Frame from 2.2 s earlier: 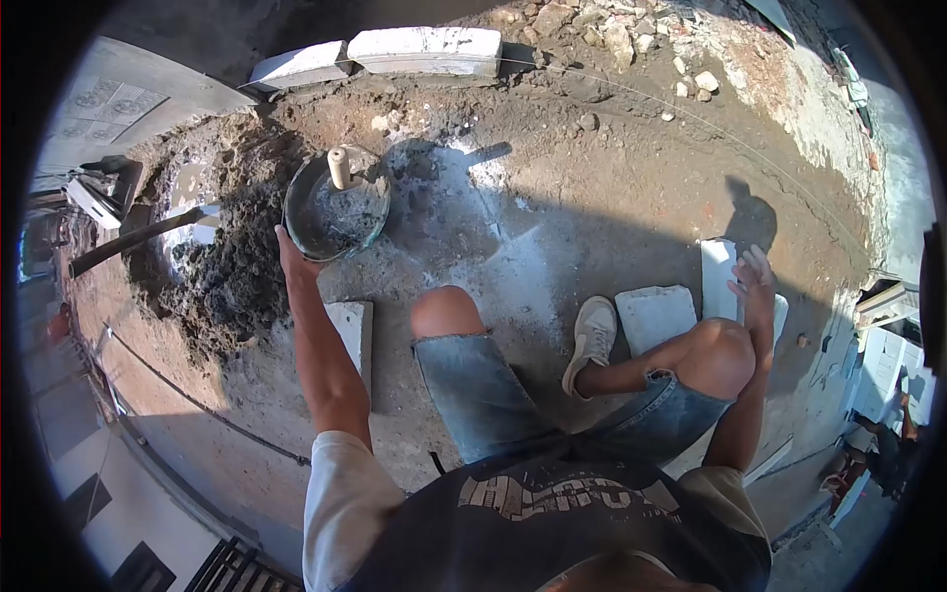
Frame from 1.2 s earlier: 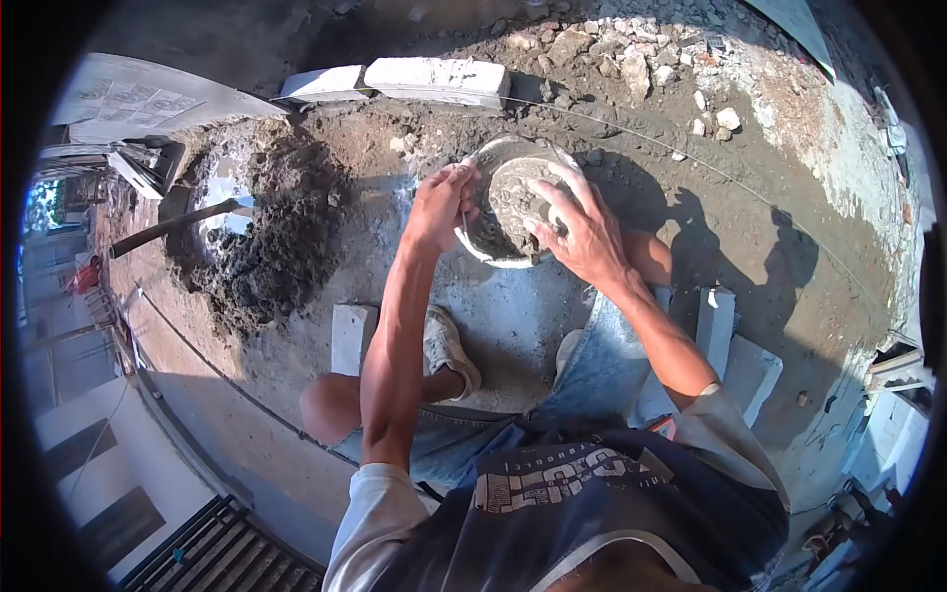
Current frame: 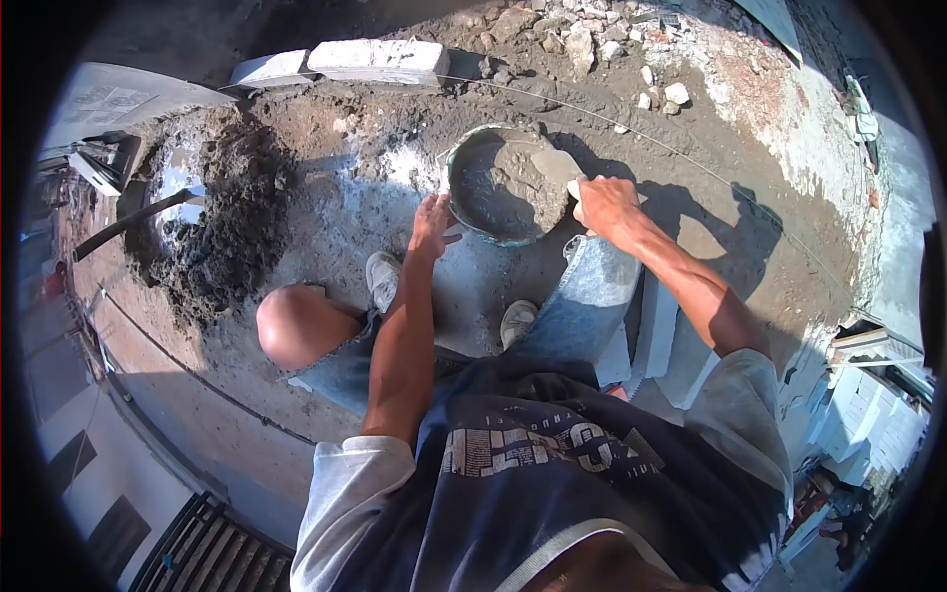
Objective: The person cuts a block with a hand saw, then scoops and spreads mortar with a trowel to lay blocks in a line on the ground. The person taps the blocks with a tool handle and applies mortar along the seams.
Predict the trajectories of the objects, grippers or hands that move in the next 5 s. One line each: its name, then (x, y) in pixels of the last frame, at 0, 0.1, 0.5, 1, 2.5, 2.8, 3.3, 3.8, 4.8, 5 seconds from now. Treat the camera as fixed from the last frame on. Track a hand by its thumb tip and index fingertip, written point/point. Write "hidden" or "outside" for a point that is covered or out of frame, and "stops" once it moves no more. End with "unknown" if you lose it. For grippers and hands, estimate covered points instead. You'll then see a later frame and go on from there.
round mortar bucket: (509, 185) (509, 184) (517, 175) (513, 169) (522, 177) (501, 173) (492, 173) (492, 173) (505, 173) (517, 174)
wooden-handled trowel: (570, 179) (568, 203) (541, 229) (591, 192) (546, 229) (558, 222) (585, 85) (565, 69) (558, 201) (551, 222)
left hand: (448, 186)/(450, 192) (454, 186)/(458, 190) (473, 165)/(474, 170) (463, 158)/(469, 161) (477, 166)/(483, 166) (445, 169)/(451, 166) (230, 195)/(199, 180) (256, 273)/(247, 254) (448, 153)/(454, 174) (473, 150)/(471, 168)
right hand: (584, 205)/(588, 192) (575, 222)/(580, 205) (528, 251)/(539, 229) (598, 224)/(598, 192) (539, 234)/(544, 223) (563, 226)/(561, 214) (588, 95)/(589, 75) (581, 79)/(571, 68) (555, 211)/(558, 195) (542, 230)/(544, 214)

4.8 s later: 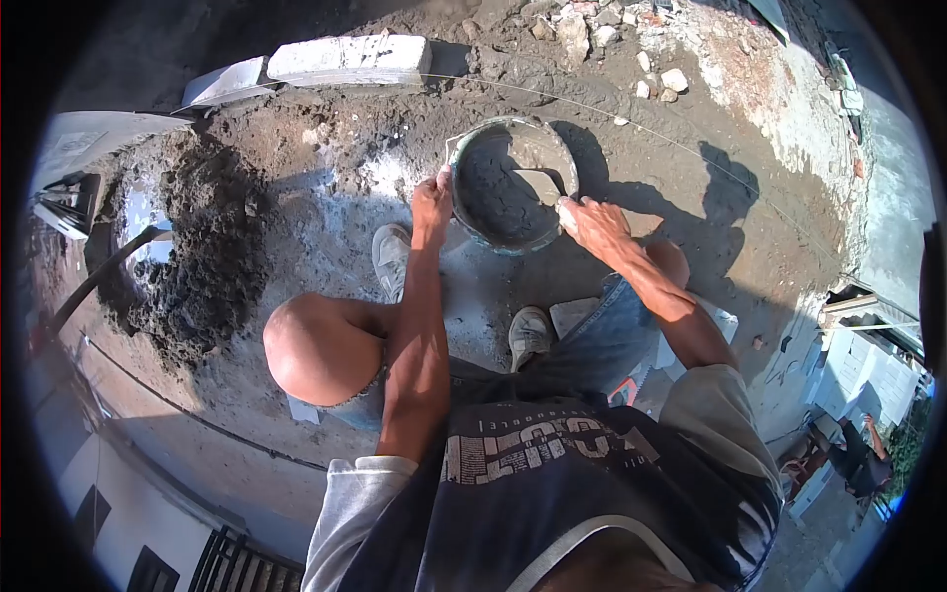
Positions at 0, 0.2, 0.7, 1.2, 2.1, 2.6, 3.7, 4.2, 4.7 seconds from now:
round mortar bucket: (513, 185) (529, 187) (502, 180) (514, 174) (514, 174) (514, 174) (470, 215) (461, 220) (484, 207)
wooden-handled trowel: (556, 198) (549, 219) (598, 206) (639, 89) (647, 85) (706, 118) (522, 115) (547, 108) (581, 225)
left hand: (445, 165)/(452, 187) (476, 161)/(472, 180) (424, 166)/(435, 183) (422, 171)/(415, 167) (277, 148)/(262, 122) (273, 145)/(256, 117) (402, 232)/(409, 239) (386, 229)/(391, 225) (418, 186)/(426, 202)
right hand: (569, 223)/(570, 204) (556, 243)/(555, 225) (625, 224)/(616, 210) (664, 127)/(657, 107) (672, 112)/(664, 98) (702, 144)/(712, 127) (531, 114)/(526, 135) (549, 110)/(549, 121) (602, 250)/(601, 229)

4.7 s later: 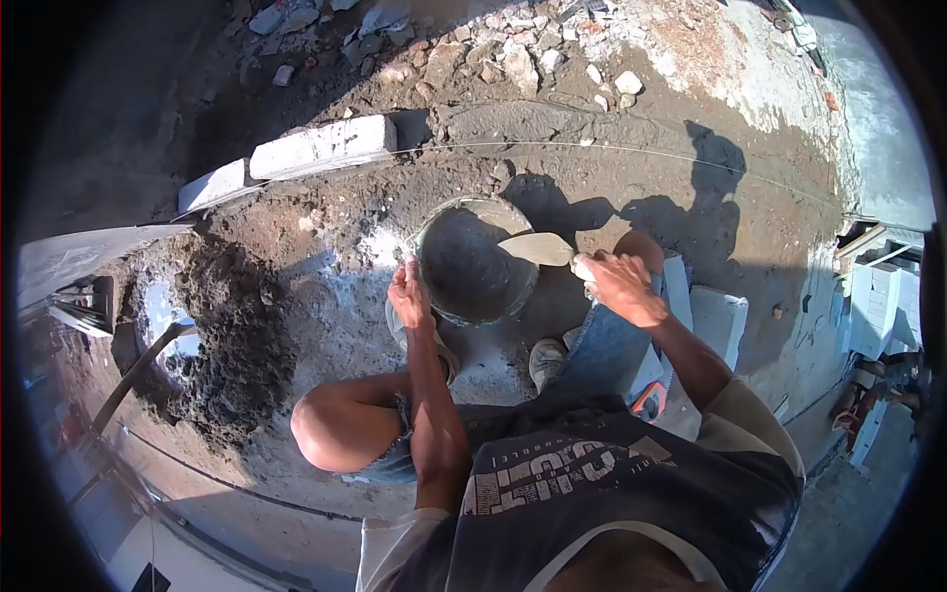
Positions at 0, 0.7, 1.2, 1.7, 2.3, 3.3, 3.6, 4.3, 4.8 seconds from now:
round mortar bucket: (475, 262) (456, 267) stops
wooden-handled trowel: (567, 258) (499, 276) stops
long white block: (676, 296) (680, 301) (683, 285) (555, 84) (483, 118) (472, 124) (474, 124) (490, 123) (488, 124)
left hand: (409, 259)/(421, 271) (384, 254)/(366, 252) (289, 235)/(262, 208) (269, 220)/(235, 193) (225, 287)/(189, 265) (234, 267)/(205, 250) (274, 226)/(244, 196) (452, 141)/(479, 108) (460, 136)/(484, 109)
right hand: (588, 279)/(584, 259) (681, 326)/(706, 292) (679, 306)/(705, 278) (586, 110)/(571, 49) (505, 132)/(464, 92) (484, 136)/(439, 106) (493, 135)/(455, 95) (622, 181)/(642, 151) (723, 340)/(741, 329)

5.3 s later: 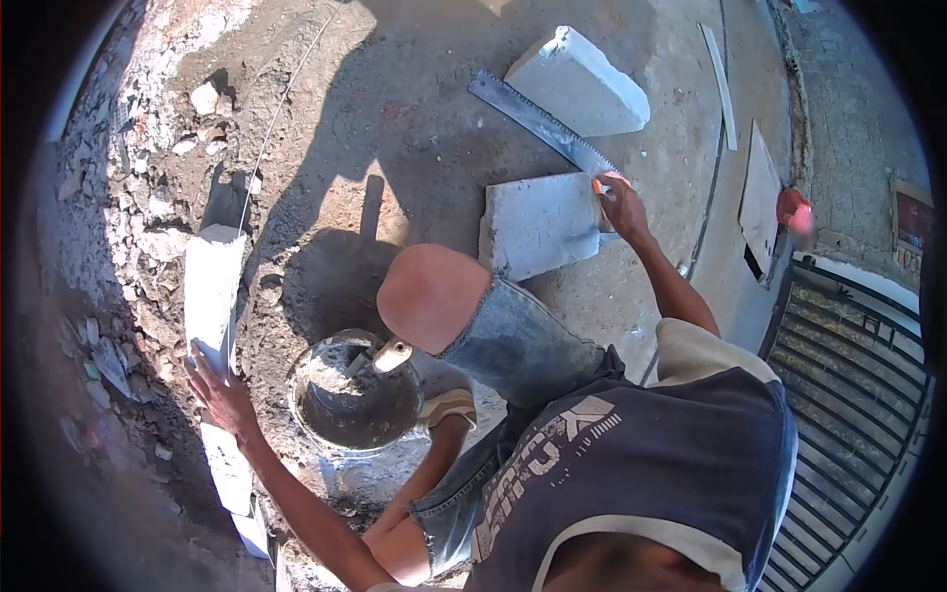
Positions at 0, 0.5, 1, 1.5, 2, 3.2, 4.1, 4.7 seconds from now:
broken white block with angled edge: (580, 84) (569, 89) (217, 120) (128, 304) (130, 333) (411, 108) (465, 122) (464, 119)
left hand: (224, 366)/(192, 343) (222, 378)/(190, 356) (217, 379)/(191, 355) (224, 383)/(193, 353) (214, 384)/(183, 355) (236, 372)/(190, 350) (215, 355)/(199, 314) (225, 352)/(194, 321)
right hand: (598, 203)/(600, 175) (570, 92)/(577, 46) (250, 177)/(232, 36) (159, 340)/(86, 285) (154, 357)/(73, 335) (422, 165)/(417, 65) (467, 132)/(456, 71) (468, 130)/(456, 68)

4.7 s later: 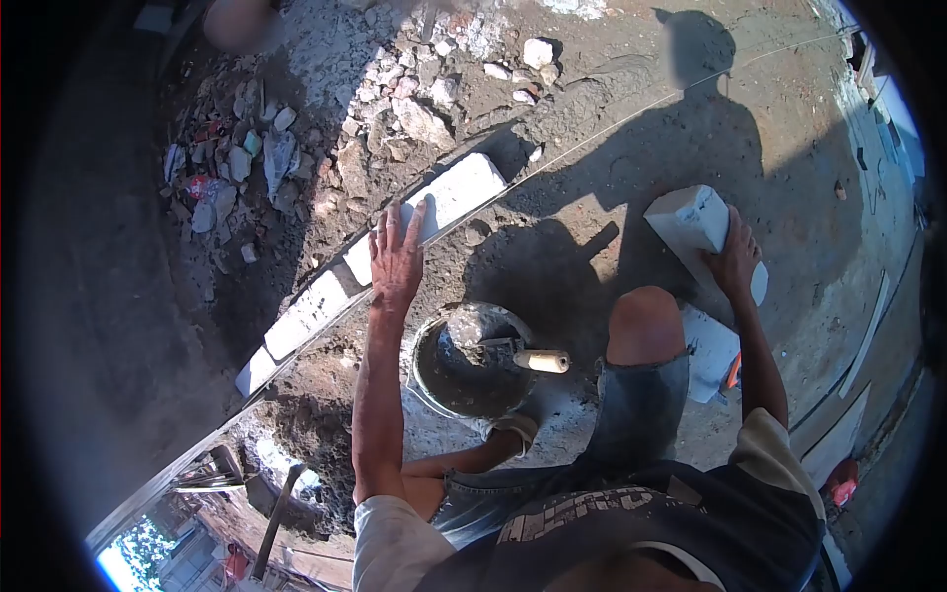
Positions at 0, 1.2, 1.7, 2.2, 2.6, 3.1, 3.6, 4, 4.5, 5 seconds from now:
left hand: (417, 246)/(421, 204) (389, 301)/(352, 260) (347, 575)/(313, 589) (427, 505)/(388, 500) (450, 581)/(424, 560) outside outside/(399, 530) unknown
right hand: (707, 253)/(732, 206) (693, 270)/(725, 227) (608, 327)/(601, 292) (650, 445)/(691, 393) (688, 564)/(708, 516) (832, 547)/(833, 541) unknown

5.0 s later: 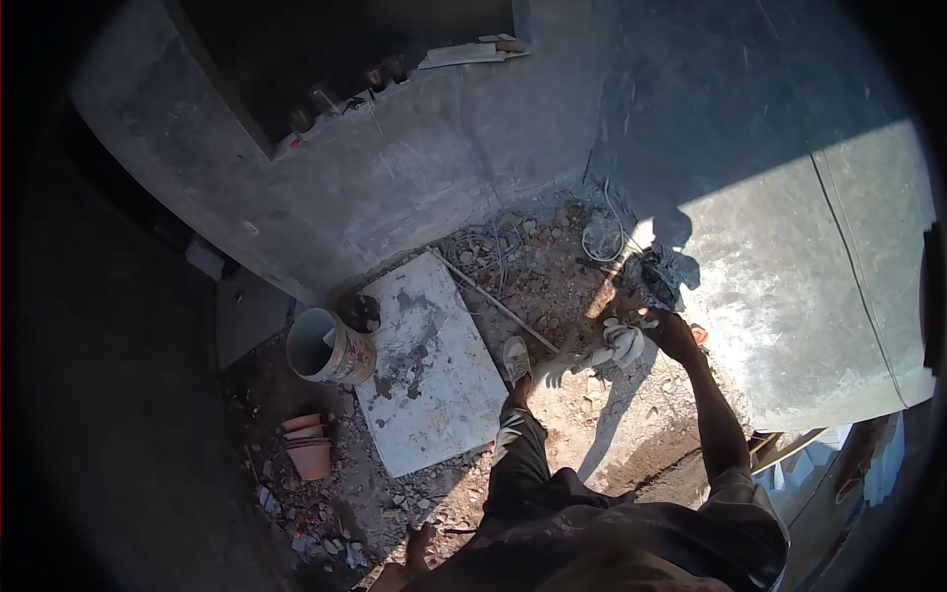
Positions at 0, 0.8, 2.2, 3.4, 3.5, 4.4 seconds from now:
wooden-handled hammer: hidden (491, 25) (430, 0) (428, 496) (432, 519) outside
left hand: (429, 520)/(412, 521) (430, 345)/(416, 361) (581, 347)/(582, 370) outside outside outside
right hand: (647, 329)/(644, 311) (527, 31)/(512, 20) (407, 5)/(402, 1) (448, 466)/(447, 462) (443, 518)/(438, 512) outside

